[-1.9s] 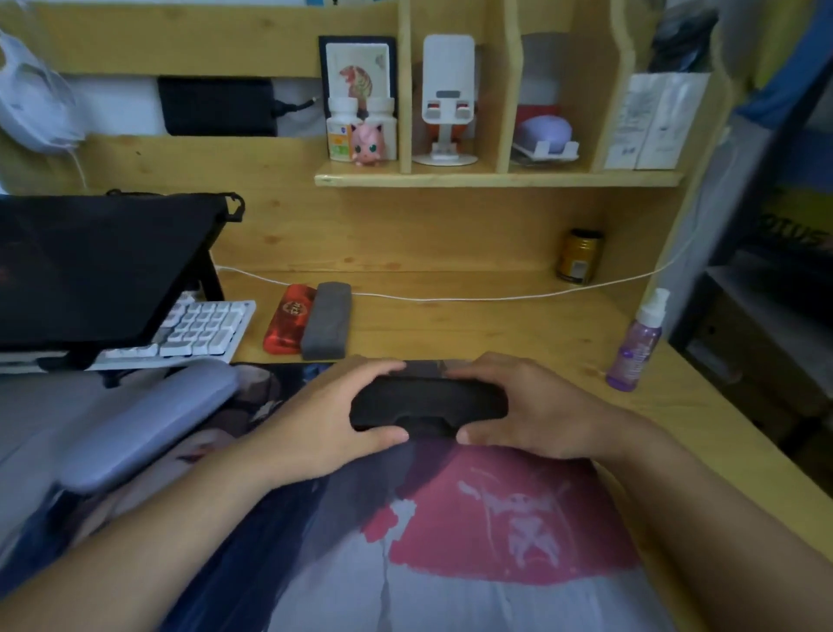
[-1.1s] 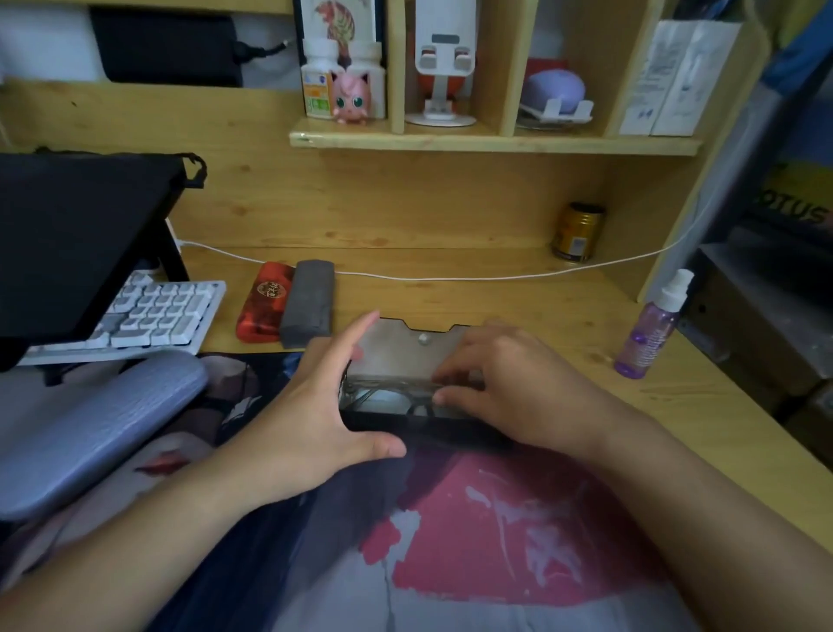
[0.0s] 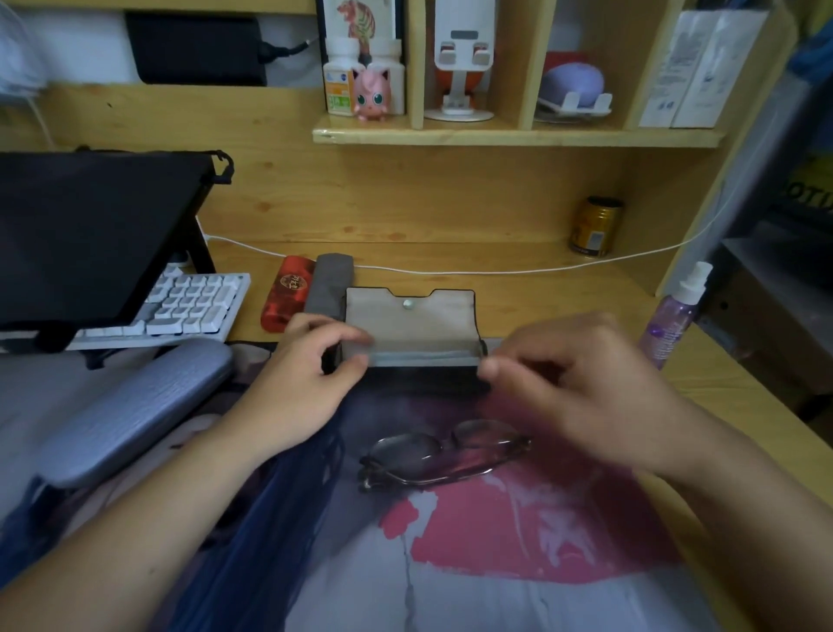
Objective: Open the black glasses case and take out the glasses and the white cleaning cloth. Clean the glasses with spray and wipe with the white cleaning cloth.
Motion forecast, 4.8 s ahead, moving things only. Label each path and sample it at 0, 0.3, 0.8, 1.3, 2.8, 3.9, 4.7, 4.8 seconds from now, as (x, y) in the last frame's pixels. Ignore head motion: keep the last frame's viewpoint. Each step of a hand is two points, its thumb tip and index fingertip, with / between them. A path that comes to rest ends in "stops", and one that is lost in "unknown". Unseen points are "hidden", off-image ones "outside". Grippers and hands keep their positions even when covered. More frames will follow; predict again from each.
white cleaning cloth: (414, 354) (413, 359) (439, 262) (377, 333) (326, 342) (310, 347) (407, 387) (407, 387)
left hand: (367, 356)/(377, 340) (365, 359)/(364, 309) (366, 364)/(363, 301) (369, 311)/(365, 297) (322, 292)/(301, 300) (280, 261)/(240, 206) (359, 382)/(400, 394) (350, 378)/(390, 387)
right hand: (480, 361)/(489, 384) (447, 352)/(446, 355) (464, 241)/(473, 254) (374, 256)/(412, 275) (378, 286)/(368, 271) (316, 206)/(330, 213) (494, 481)/(491, 441) (491, 474)/(497, 426)

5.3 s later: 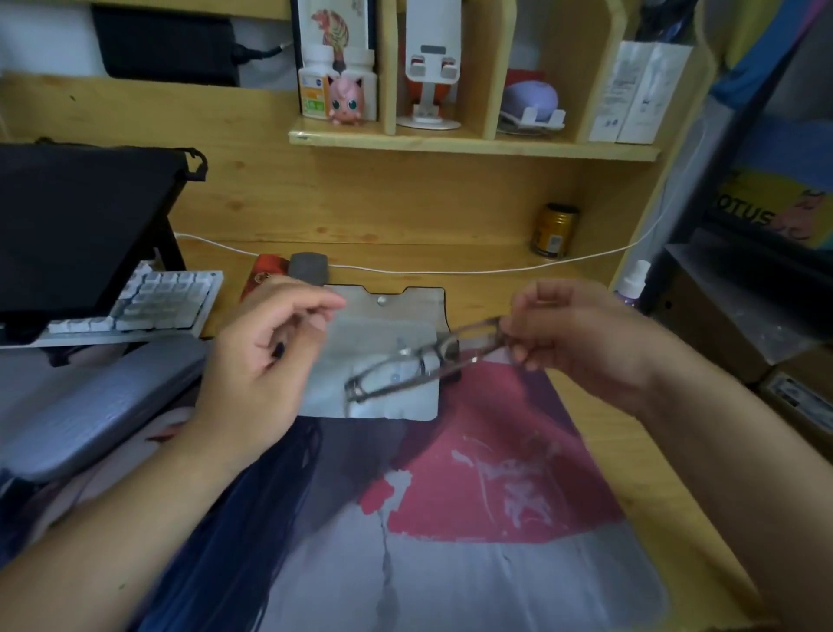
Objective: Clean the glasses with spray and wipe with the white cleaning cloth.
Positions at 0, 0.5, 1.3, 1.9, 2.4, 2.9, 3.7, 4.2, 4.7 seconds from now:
thin-framed eyeglasses: (429, 361) (405, 353) (392, 357) (449, 317) (443, 344) (370, 277) (375, 283) (394, 291) (395, 293)
purple spray bottle: (627, 291) (627, 291) (627, 291) (627, 291) (628, 312) (538, 366) (460, 353) (487, 353) (491, 359)
left hand: (320, 318)/(346, 303) (348, 360)/(366, 339) (310, 307)/(323, 287) (385, 254)/(393, 267) (369, 281)/(380, 288) (272, 239)/(284, 255) (284, 249)/(297, 252) (318, 261)/(322, 266) (318, 263)/(322, 264)
right hand: (501, 330)/(508, 326) (471, 350)/(479, 343) (475, 359)/(470, 358) (662, 243)/(689, 226) (631, 266)/(622, 264) (501, 314)/(487, 347) (462, 308)/(419, 338) (476, 274)/(469, 366) (471, 270)/(454, 370)

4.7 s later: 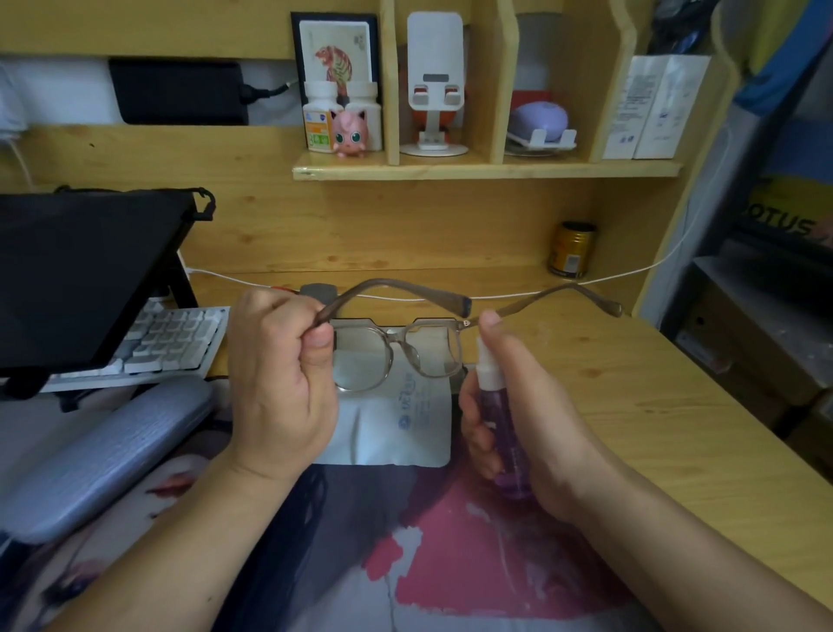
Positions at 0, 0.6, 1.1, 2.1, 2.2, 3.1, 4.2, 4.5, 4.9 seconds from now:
thin-framed eyeglasses: (394, 341) (403, 341) (406, 332) (407, 335) (407, 335) (397, 358) (335, 306) (392, 347) (422, 378)
white cleaning cloth: (387, 414) (387, 414) (387, 414) (387, 414) (387, 414) (387, 414) (366, 401) (508, 326) (528, 310)
purple spray bottle: (501, 420) (446, 432) (458, 418) (482, 390) (486, 388) (631, 312) (625, 332) stops
left hand: (312, 313)/(318, 310) (336, 306)/(336, 301) (327, 340)/(340, 332) (311, 325)/(338, 332) (313, 330)/(339, 330) (310, 294)/(333, 304) (187, 274)/(206, 258) (269, 294)/(284, 280) (320, 315)/(334, 300)
right hand: (478, 311)/(464, 419) (418, 330)/(415, 431) (397, 370)/(436, 441) (496, 315)/(499, 407) (499, 320)/(495, 406) (604, 317)/(619, 297) (423, 338)/(443, 362) (509, 236)/(518, 258) (487, 238)/(495, 247)

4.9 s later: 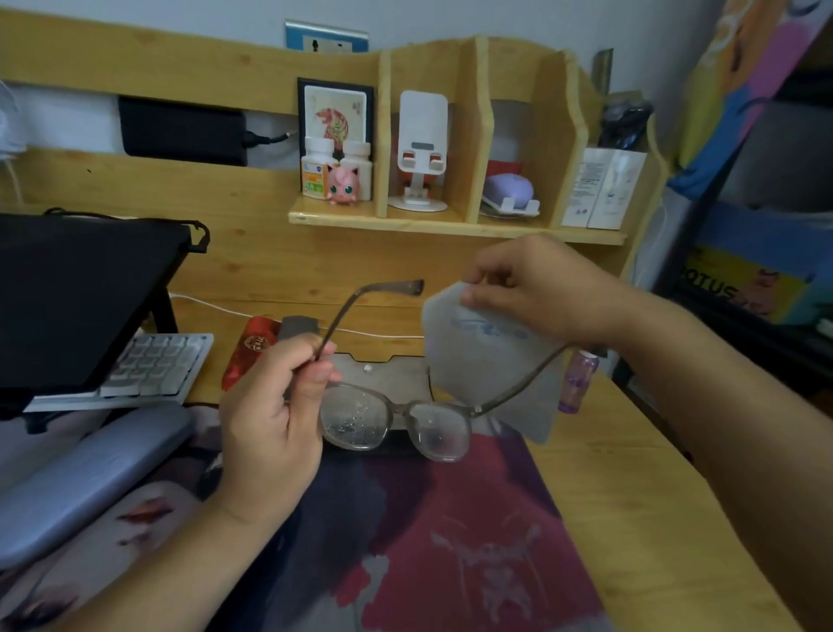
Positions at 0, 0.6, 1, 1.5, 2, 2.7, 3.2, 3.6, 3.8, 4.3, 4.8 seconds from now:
thin-framed eyeglasses: (400, 413) (381, 414) (394, 435) (399, 453) (390, 459) (388, 460) (388, 460) (395, 457) (386, 455) (387, 464) (389, 455)
white cleaning cloth: (492, 358) (434, 439) (449, 474) (444, 539) (431, 541) (418, 543) (419, 544) (429, 540) (427, 537) (426, 548) (424, 532)
left hand: (315, 354)/(326, 340) (315, 355)/(320, 339) (325, 357)/(332, 344) (349, 359)/(363, 379) (337, 353)/(346, 371) (336, 353)/(345, 375) (337, 355)/(344, 382) (343, 357)/(353, 380) (332, 347)/(342, 373) (340, 356)/(347, 381) (338, 351)/(348, 376)
right hand: (461, 293)/(467, 300) (415, 375)/(407, 395) (441, 481)/(441, 456) (442, 538)/(398, 503) (424, 529)/(389, 520) (415, 547)/(388, 524) (412, 546)/(383, 527) (398, 497)/(393, 503) (397, 468)/(384, 491) (410, 562)/(391, 538) (388, 500)/(377, 498)

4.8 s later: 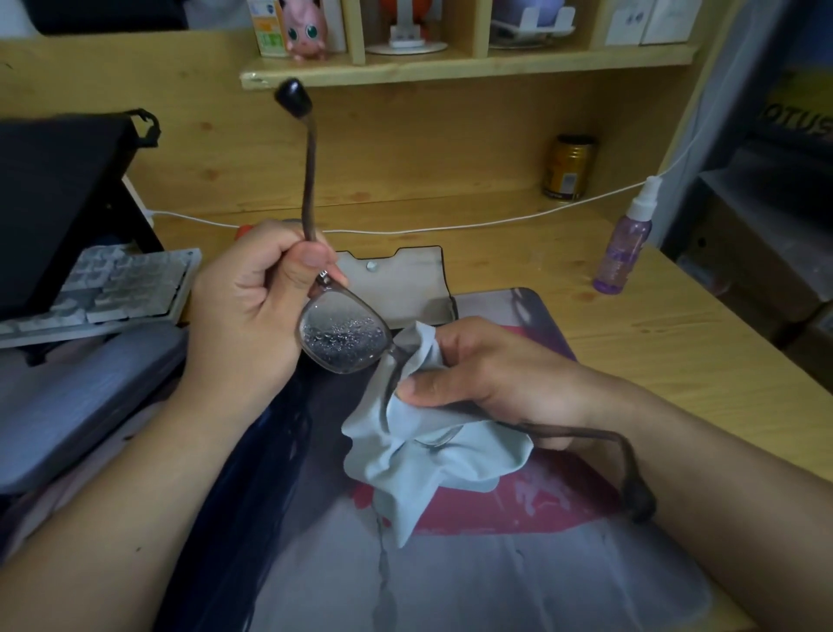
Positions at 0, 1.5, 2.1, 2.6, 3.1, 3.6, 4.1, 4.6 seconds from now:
thin-framed eyeglasses: (394, 353) (369, 345) (398, 363) (392, 344) (428, 371) (449, 379) (445, 380) (445, 401)
white cleaning cloth: (427, 437) (430, 433) (421, 437) (496, 306) (504, 289) (519, 305) (438, 336) (439, 364)
left hand: (312, 233)/(332, 265) (289, 229)/(308, 268) (333, 248)/(347, 284) (301, 235)/(325, 269) (349, 257)/(365, 293) (359, 255)/(385, 288) (366, 253)/(392, 276) (372, 270)/(392, 299)
right hand: (397, 402)/(389, 400) (417, 391)/(403, 407) (402, 405)/(396, 407) (497, 242)/(492, 275) (514, 228)/(521, 214) (503, 143)/(536, 208) (440, 281)/(403, 301) (390, 373)/(393, 358)

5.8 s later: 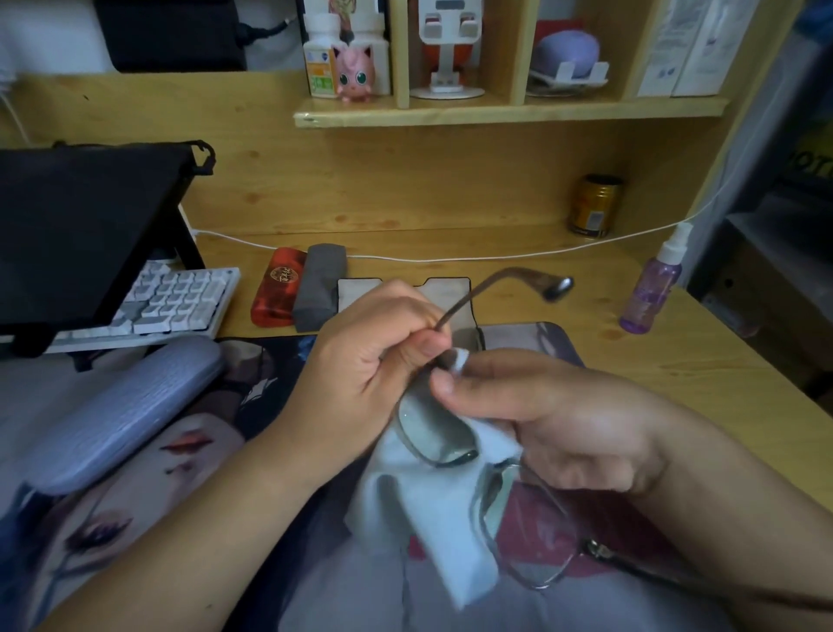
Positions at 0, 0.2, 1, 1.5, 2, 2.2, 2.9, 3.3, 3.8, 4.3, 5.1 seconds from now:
thin-framed eyeglasses: (488, 463) (490, 485) (496, 481) (491, 441) (476, 450) (510, 466) (465, 436) (483, 480) (494, 443) (465, 479) (478, 394)
white cleaning cloth: (436, 480) (428, 507) (440, 494) (433, 431) (428, 447) (450, 457) (464, 443) (437, 468) (452, 414) (439, 469) (469, 377)
left hand: (439, 313)/(441, 343) (453, 326)/(455, 352) (459, 334)/(454, 356) (444, 315)/(476, 319) (442, 332)/(463, 323) (454, 343)/(479, 339) (433, 322)/(449, 311) (446, 346)/(475, 342) (451, 333)/(478, 326) (452, 352)/(465, 346) (415, 297)/(428, 286)
right hand: (421, 402)/(390, 425) (446, 474)/(388, 461) (421, 469)/(408, 448) (429, 348)/(401, 362) (429, 427)/(398, 409) (418, 421)/(397, 391) (449, 422)/(423, 399) (417, 437)/(389, 410) (436, 361)/(422, 360) (434, 457)/(404, 442) (481, 316)/(483, 336)

